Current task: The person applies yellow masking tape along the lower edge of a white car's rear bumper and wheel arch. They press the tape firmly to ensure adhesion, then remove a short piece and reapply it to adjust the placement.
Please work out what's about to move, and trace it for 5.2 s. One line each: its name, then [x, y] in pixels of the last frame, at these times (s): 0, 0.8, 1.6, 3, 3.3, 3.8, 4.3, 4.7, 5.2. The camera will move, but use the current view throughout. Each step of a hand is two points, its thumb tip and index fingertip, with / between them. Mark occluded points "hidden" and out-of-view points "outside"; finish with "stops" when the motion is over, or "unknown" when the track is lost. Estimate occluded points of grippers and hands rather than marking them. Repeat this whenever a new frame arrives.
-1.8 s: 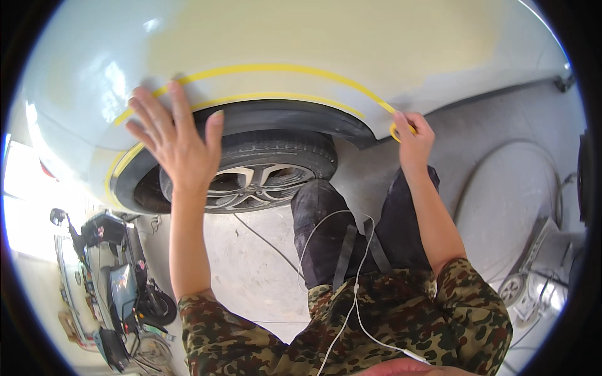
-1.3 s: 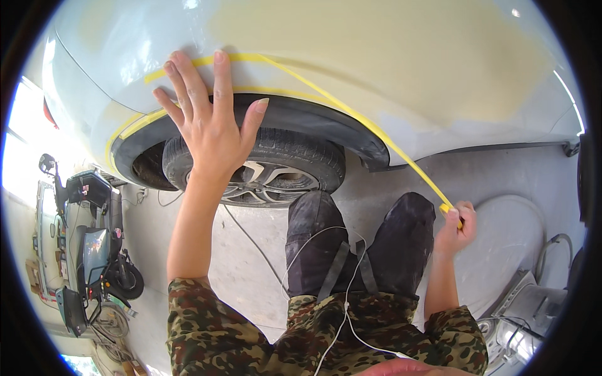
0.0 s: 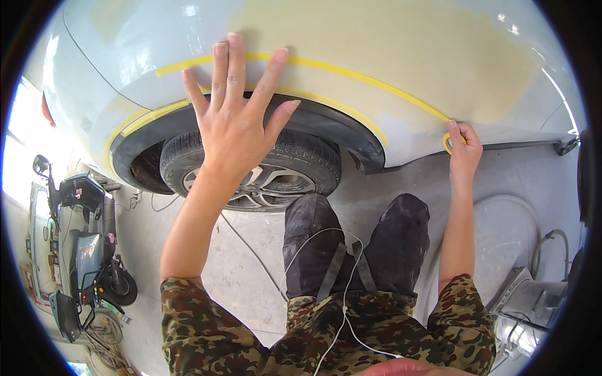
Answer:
yellow masking tape roll: [453, 143] [442, 150] [440, 158] [436, 151] [437, 153] [432, 153] [428, 156] [425, 157] [423, 158]
long strip of yellow masking tape: [306, 62] [305, 63] [315, 69] [310, 68] [319, 71] [318, 73] [319, 75] [308, 74] [319, 74]
left hand: [291, 102]/[284, 54] [316, 113]/[321, 64] [294, 124]/[316, 87] [293, 131]/[327, 95] [299, 133]/[336, 98] [318, 141]/[354, 110] [325, 146]/[362, 116] unknown
right hand: [452, 121]/[450, 129] [440, 128]/[438, 136] [439, 138]/[437, 145] [435, 130]/[433, 137] [435, 133]/[433, 140] [430, 134]/[428, 142] [426, 136]/[423, 144] [422, 138]/[420, 146] [421, 139]/[417, 148]

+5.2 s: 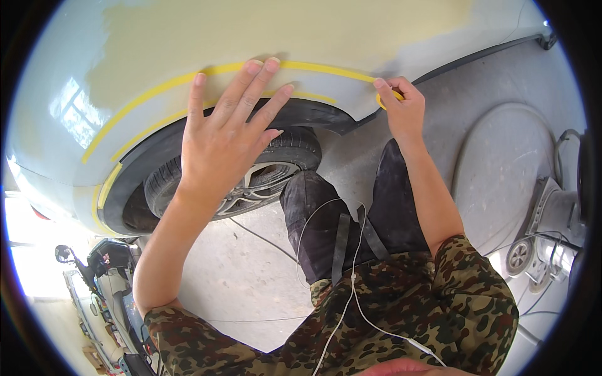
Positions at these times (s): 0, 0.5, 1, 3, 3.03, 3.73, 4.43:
yellow masking tape roll: [388, 99] [385, 102] [380, 105] [377, 104] [378, 104] [376, 102] [373, 108]
long strip of yellow masking tape: [228, 68] [230, 69] [232, 71] [229, 71] [229, 71] [223, 73] [235, 79]
left hand: [269, 135]/[290, 90] [278, 137]/[301, 91] [283, 139]/[304, 95] [291, 136]/[322, 98] [293, 136]/[324, 98] [318, 141]/[339, 106] [339, 145]/[357, 112]
right hand: [376, 80]/[379, 90] [372, 84]/[375, 93] [366, 88]/[371, 98] [360, 89]/[360, 98] [360, 90]/[360, 99] [358, 88]/[361, 100] [360, 91]/[363, 104]

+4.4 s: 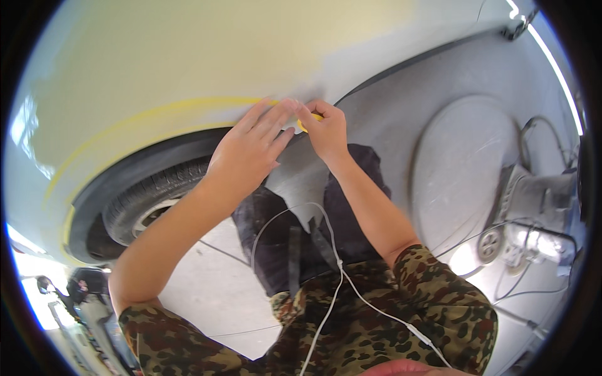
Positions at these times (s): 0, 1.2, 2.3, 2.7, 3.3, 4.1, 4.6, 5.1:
yellow masking tape roll: [309, 121] [314, 122] [314, 133] [310, 131] [339, 150] [267, 142] [172, 181] [256, 172]
long strip of yellow masking tape: [174, 105] [130, 109] [118, 128] [111, 135] [86, 140] stops
left hand: [274, 164]/[290, 129] [287, 195]/[286, 165] [267, 147]/[287, 118] [267, 153]/[286, 122] [315, 167]/[341, 140] [277, 208]/[277, 194] [117, 187]/[83, 181] [103, 170]/[67, 162]
right hand: [294, 106]/[300, 118] [305, 96]/[307, 110] [306, 110]/[308, 117] [305, 107]/[306, 114] [337, 131]/[339, 136] [266, 120]/[278, 67] [170, 150]/[130, 94] [191, 143]/[146, 91]

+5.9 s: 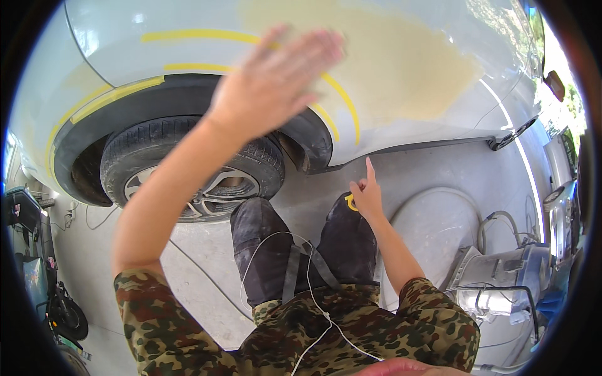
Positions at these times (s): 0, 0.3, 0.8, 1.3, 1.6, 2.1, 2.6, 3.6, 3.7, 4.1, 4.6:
yellow masking tape roll: [353, 202] [347, 210] [331, 213] [347, 216] [339, 213] [330, 218] [332, 216] [333, 218] [333, 217] [327, 218] [325, 218]
left hand: [315, 98]/[338, 48] [319, 37]/outside [394, 106]/[421, 83] [314, 217]/[317, 210] [278, 210]/[273, 218] [281, 220]/[283, 203] [277, 107]/[272, 52] [319, 123]/[346, 83] [316, 100]/[337, 45] [344, 63]/[369, 7] [384, 124]/[411, 108]
right hand: [352, 184]/[368, 159] [347, 193]/[351, 182] [331, 196]/[332, 187] [347, 198]/[345, 192] [338, 195]/[336, 190] [327, 201]/[325, 196] [329, 199]/[327, 194] [329, 202]/[328, 197] [329, 203]/[327, 199] [321, 202]/[320, 199] [322, 201]/[320, 198]

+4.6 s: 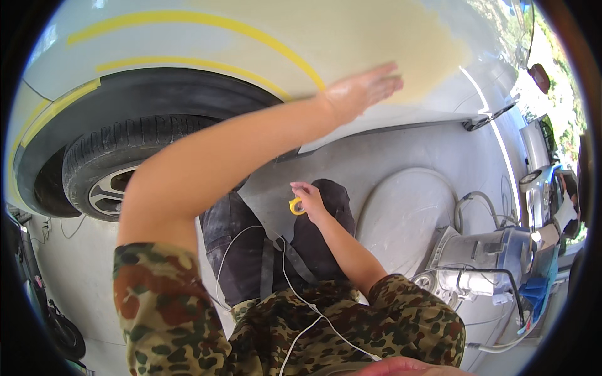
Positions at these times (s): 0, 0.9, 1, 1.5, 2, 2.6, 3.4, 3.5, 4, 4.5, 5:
yellow masking tape roll: [297, 206] [292, 207] [293, 207] [292, 210] [293, 204] [288, 202] [295, 207] [294, 217] [313, 299] [197, 346] [93, 353]
right hand: [293, 188]/[291, 185] [287, 190]/[285, 188] [288, 190]/[286, 188] [288, 190]/[286, 191] [290, 184]/[287, 186] [286, 181]/[281, 183] [298, 187]/[290, 189] [298, 194]/[290, 197] [311, 275]/[308, 285] [326, 305]/[337, 300] [94, 365]/[90, 338]

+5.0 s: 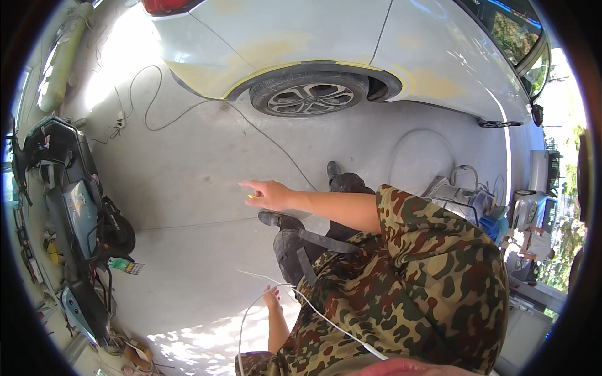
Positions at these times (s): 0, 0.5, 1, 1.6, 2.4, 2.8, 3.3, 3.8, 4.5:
yellow masking tape roll: [251, 196] [308, 142] [363, 91] [287, 200] [362, 228] [352, 221] [338, 202] [361, 128] [368, 88]
left hand: [267, 284]/[271, 284] [272, 267]/[273, 268] [246, 261]/[249, 262] [211, 242]/[214, 248] [215, 175]/[213, 179] [206, 200]/[210, 195] [217, 131]/[219, 128] [211, 190]/[213, 186] [211, 168]/[212, 168]
right hand: [252, 205]/[248, 185] [366, 84]/[391, 79] [355, 89]/[379, 79] [282, 192]/[287, 192] [369, 212]/[366, 215] [358, 205]/[358, 205] [350, 185]/[349, 187] [369, 110]/[368, 112] [379, 79]/[378, 83]

